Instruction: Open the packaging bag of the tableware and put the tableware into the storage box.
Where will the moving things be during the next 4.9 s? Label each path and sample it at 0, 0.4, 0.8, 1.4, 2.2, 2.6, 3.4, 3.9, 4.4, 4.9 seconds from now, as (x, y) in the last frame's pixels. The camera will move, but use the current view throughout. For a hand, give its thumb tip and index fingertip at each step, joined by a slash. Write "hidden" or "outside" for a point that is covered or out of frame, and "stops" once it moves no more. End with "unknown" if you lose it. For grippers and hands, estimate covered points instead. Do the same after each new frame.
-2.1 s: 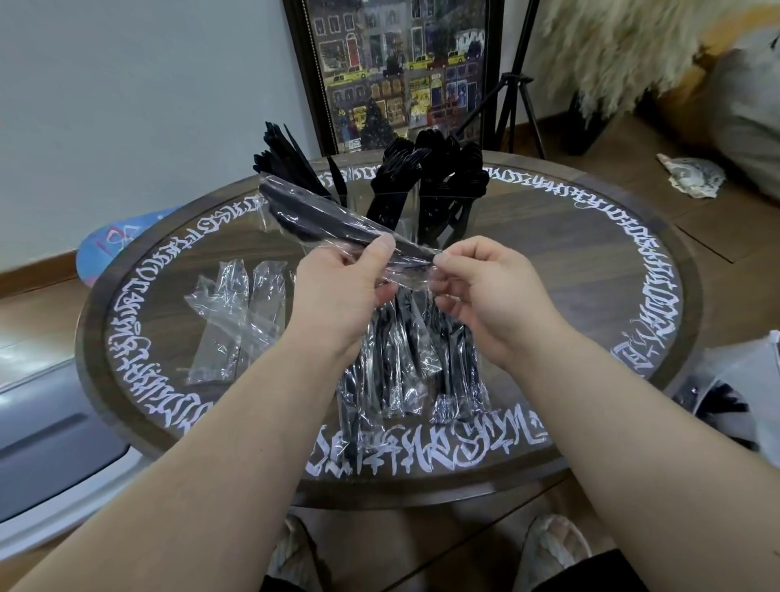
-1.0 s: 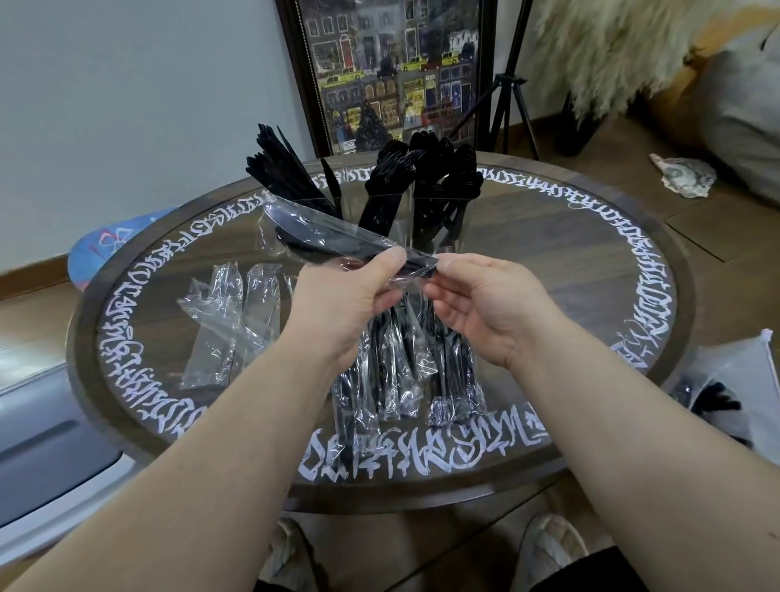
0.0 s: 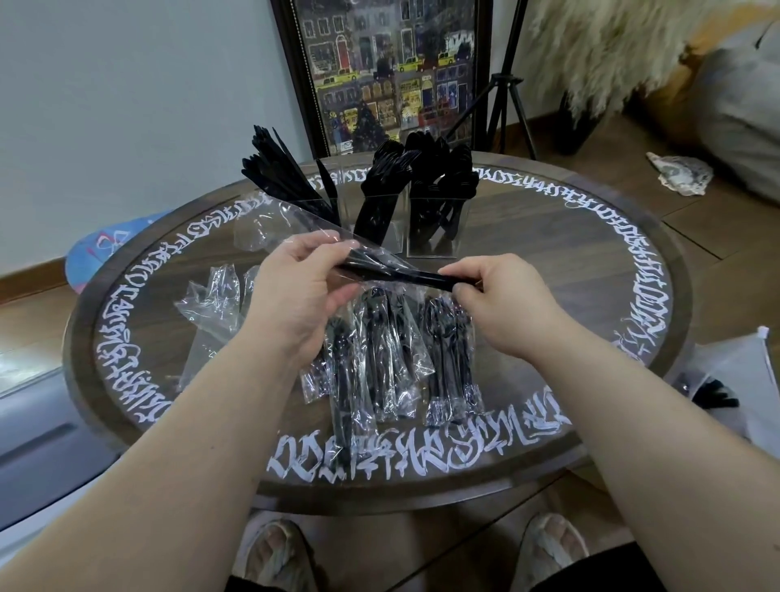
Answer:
clear plastic wrapper: (311, 232) (245, 241) (218, 261) (240, 290) (234, 299) stops
black plastic knife: (388, 272) (400, 284) (393, 283) (363, 283) (376, 283) (391, 285) (285, 138) (317, 181) hidden hidden
black plastic fork: (392, 271) (403, 283) (396, 281) (367, 281) (381, 280) (406, 275) (429, 208) (416, 207) (385, 138) (375, 153)
black plastic spoon: (392, 269) (399, 280) (392, 279) (364, 279) (380, 276) (406, 269) (436, 202) (424, 206) (427, 177) (439, 171)
left hand: (347, 249)/(341, 240) (232, 241)/(229, 219) (205, 249)/(197, 251) (286, 339)/(264, 302) (353, 254)/(359, 257) (389, 252)/(399, 244) (257, 99)/(260, 101) (331, 173)/(311, 134) (363, 138)/(368, 133) (359, 132)/(362, 131)
right hand: (458, 279)/(432, 272) (457, 280)/(435, 281) (447, 288)/(428, 293) (421, 292)/(402, 296) (419, 309)/(414, 309) (399, 248)/(378, 238) (451, 169)/(438, 145) (428, 179)/(413, 168) (428, 163)/(413, 153) (446, 152)/(432, 146)

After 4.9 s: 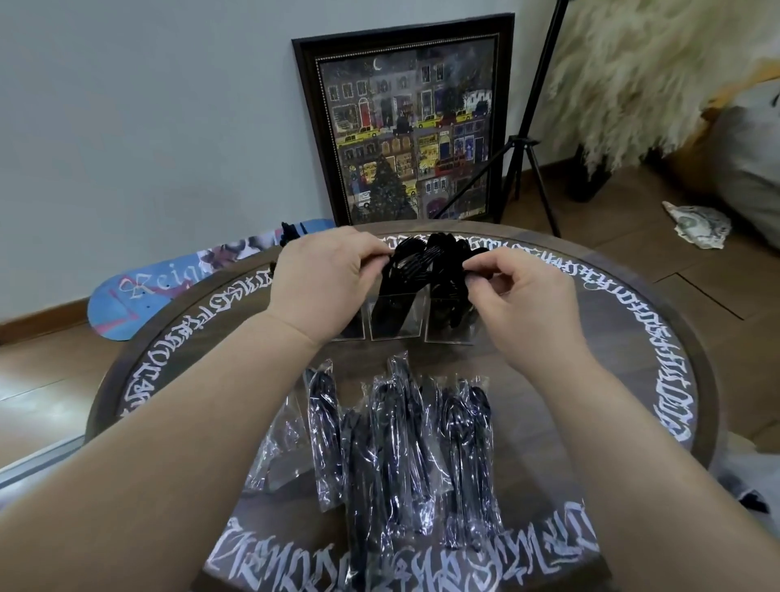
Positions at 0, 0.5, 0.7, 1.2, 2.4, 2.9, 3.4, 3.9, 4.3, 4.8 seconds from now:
black plastic spoon: (463, 293) (504, 277) (505, 271) (507, 262) (474, 285) hidden hidden hidden hidden hidden
clear plastic wrapper: (480, 458) (480, 458) (480, 458) (480, 458) (480, 458) (480, 458) (490, 440) (506, 414) (362, 418) (367, 415)
black plastic knife: hidden hidden hidden hidden hidden hidden (489, 434) (508, 412) (369, 413) (371, 407)
black plastic fork: hidden hidden hidden hidden hidden hidden (489, 434) (510, 410) (371, 410) (374, 406)
black plastic spoon: hidden hidden hidden hidden hidden hidden (489, 428) (507, 405) (369, 406) (373, 402)
left hand: (386, 251)/(388, 246) (410, 293)/(417, 274) (438, 326)/(443, 310) (431, 341)/(441, 299) (425, 361)/(436, 312) (438, 453)/(419, 377) (444, 492)/(423, 406) (461, 438)/(440, 384) (370, 395)/(372, 419) (418, 414)/(404, 426)
right hand: (471, 274)/(457, 267) (536, 242)/(529, 236) (539, 240)/(528, 234) (540, 237)/(535, 226) (491, 299)/(483, 272) (456, 434)/(474, 388) (473, 432)/(488, 392) (516, 415)/(516, 376) (442, 451)/(425, 436) (439, 426)/(433, 439)

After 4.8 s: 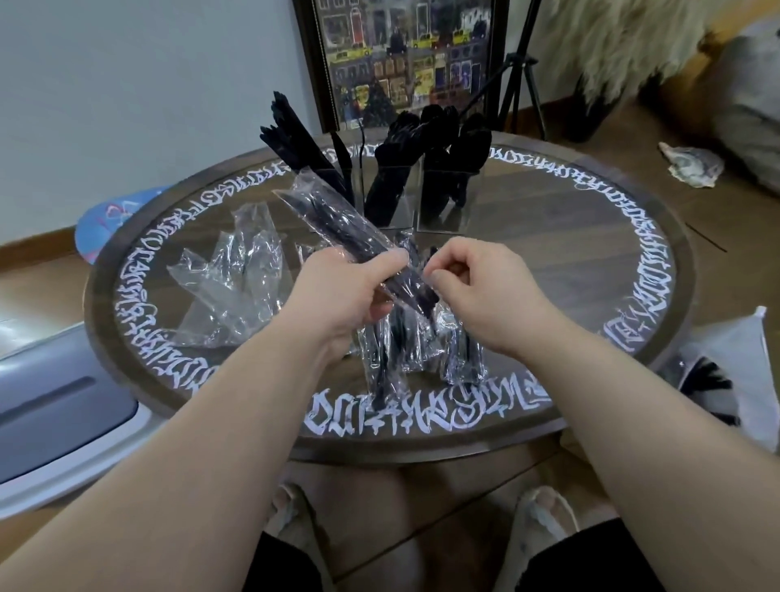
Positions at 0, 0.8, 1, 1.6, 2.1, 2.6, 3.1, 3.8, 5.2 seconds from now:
clear plastic wrapper: (360, 242) (338, 217) (339, 219) (322, 209) (336, 207) (368, 216) (404, 230) (401, 228) (218, 206)
black plastic knife: (363, 247) (338, 222) (341, 224) (313, 214) (331, 216) (368, 226) (409, 237) (404, 234) (447, 224)
black plastic fork: (367, 245) (345, 219) (344, 222) (327, 211) (347, 209) (376, 220) (411, 234) (407, 231) (447, 220)
black plastic spoon: (366, 242) (344, 215) (343, 219) (322, 205) (345, 204) (376, 217) (407, 231) (404, 228) (439, 215)
left hand: (409, 253)/(395, 266) (389, 223)/(380, 248) (392, 230)/(374, 248) (360, 222)/(349, 241) (391, 224)/(379, 242) (371, 202)/(360, 219) (334, 227)/(343, 228) (326, 231)/(340, 217) (233, 224)/(234, 210)
right hand: (429, 267)/(423, 277) (421, 260)/(402, 240) (424, 257)/(409, 252) (449, 231)/(431, 228) (427, 243)/(417, 246) (445, 246)/(444, 243) (475, 230)/(478, 233) (468, 224)/(470, 225) (495, 227)/(501, 228)

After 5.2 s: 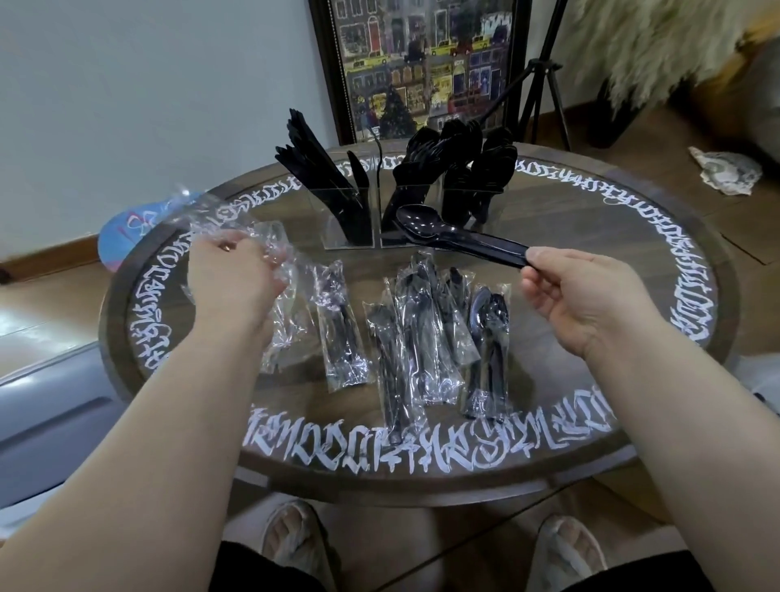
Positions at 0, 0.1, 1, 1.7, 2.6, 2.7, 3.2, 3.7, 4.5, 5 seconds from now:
clear plastic wrapper: (232, 232) (228, 227) (245, 290) stops
black plastic knife: (469, 248) (457, 249) (404, 257) (425, 294) (419, 322) (413, 320) (438, 271) (413, 272) (321, 236) (322, 154)
black plastic fork: (469, 243) (457, 245) (407, 253) (443, 300) (465, 290) (468, 284) (466, 280) (499, 266) (391, 280) (397, 231)
black plastic spoon: (461, 238) (448, 240) (399, 248) (443, 294) (463, 280) (465, 277) (468, 268) (506, 257) (419, 245) (427, 212)
left hand: (247, 248)/(248, 234) (242, 253)/(239, 231) (366, 234)/(356, 240) (431, 263)/(427, 255) (429, 273)/(438, 266) (429, 271)/(433, 260) (426, 265)/(447, 250) (407, 247)/(421, 246) (319, 178)/(318, 173) (314, 121)/(312, 131)
right hand: (521, 251)/(528, 253) (512, 252)/(517, 253) (464, 268)/(465, 267) (429, 252)/(423, 251) (447, 248)/(437, 233) (449, 245)/(445, 236) (469, 238)/(462, 239) (508, 220)/(504, 216) (416, 206)/(409, 191) (433, 174)/(430, 157)

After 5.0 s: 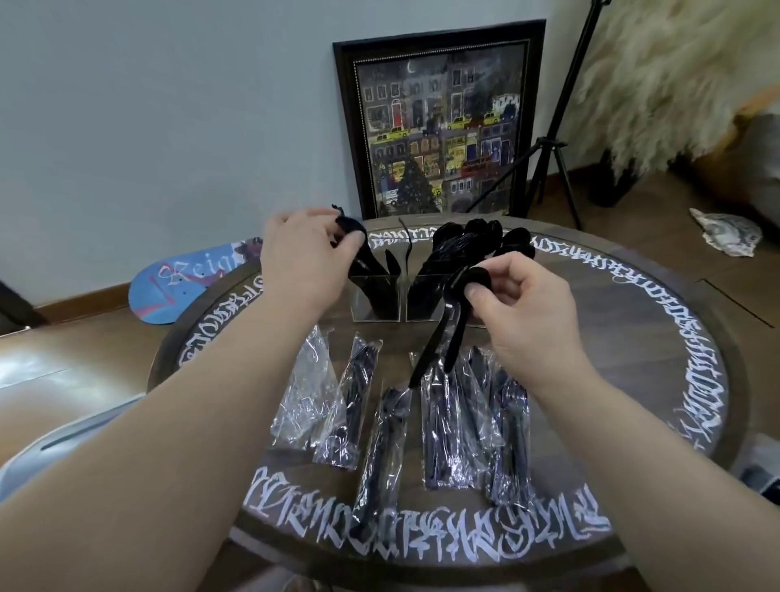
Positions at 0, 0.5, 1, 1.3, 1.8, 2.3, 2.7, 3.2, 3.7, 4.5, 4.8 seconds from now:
black plastic fork: (434, 336) (438, 322) (402, 212) (413, 252) hidden hidden hidden hidden hidden hidden hidden
black plastic spoon: (461, 320) (463, 304) (504, 301) (505, 288) (562, 277) (574, 240) (570, 245) (524, 268) stops
left hand: (358, 229)/(355, 233) (444, 288)/(444, 261) (386, 175)/(394, 166) (405, 206)/(406, 202) (442, 290)/(454, 262) (472, 323)/(478, 280) (490, 319)/(500, 283) (493, 287)/(492, 260) (495, 275)/(490, 249) (488, 288)/(475, 262) (485, 294)/(479, 256)
right hand: (465, 285)/(465, 277) (466, 277)/(461, 270) (503, 264)/(494, 250) (509, 264)/(501, 254) (588, 240)/(591, 231) (622, 212)/(613, 211) (618, 219)/(607, 218) (534, 269)/(529, 265) (522, 270)/(525, 225) (519, 292)/(519, 263) (525, 286)/(530, 250)

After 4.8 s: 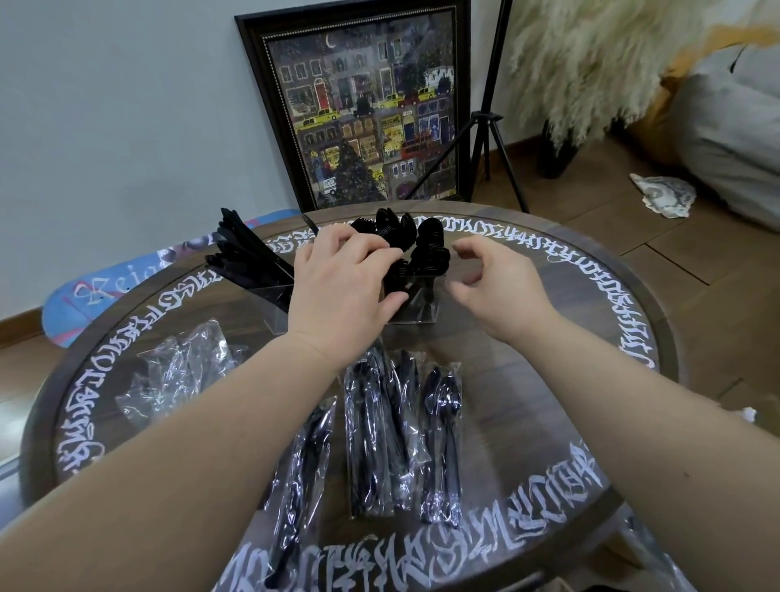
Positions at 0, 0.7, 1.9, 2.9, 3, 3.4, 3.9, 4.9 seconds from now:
wrapped black cutlery set: (441, 443) (441, 446) (364, 366) (295, 368) (296, 370) (284, 374) (223, 368) (254, 362)
left hand: (402, 295)/(391, 253) (405, 463)/(390, 397) (362, 389)/(356, 422) (347, 367)/(340, 386) (348, 368)/(342, 390) (333, 367)/(332, 392) (281, 375)/(288, 422) (297, 362)/(293, 371)
right hand: (447, 281)/(449, 240) (441, 431)/(489, 455) (411, 429)/(406, 422) (373, 391)/(365, 397) (374, 391)/(368, 395) (363, 395)/(358, 392) (291, 415)/(317, 399) (359, 378)/(355, 366)

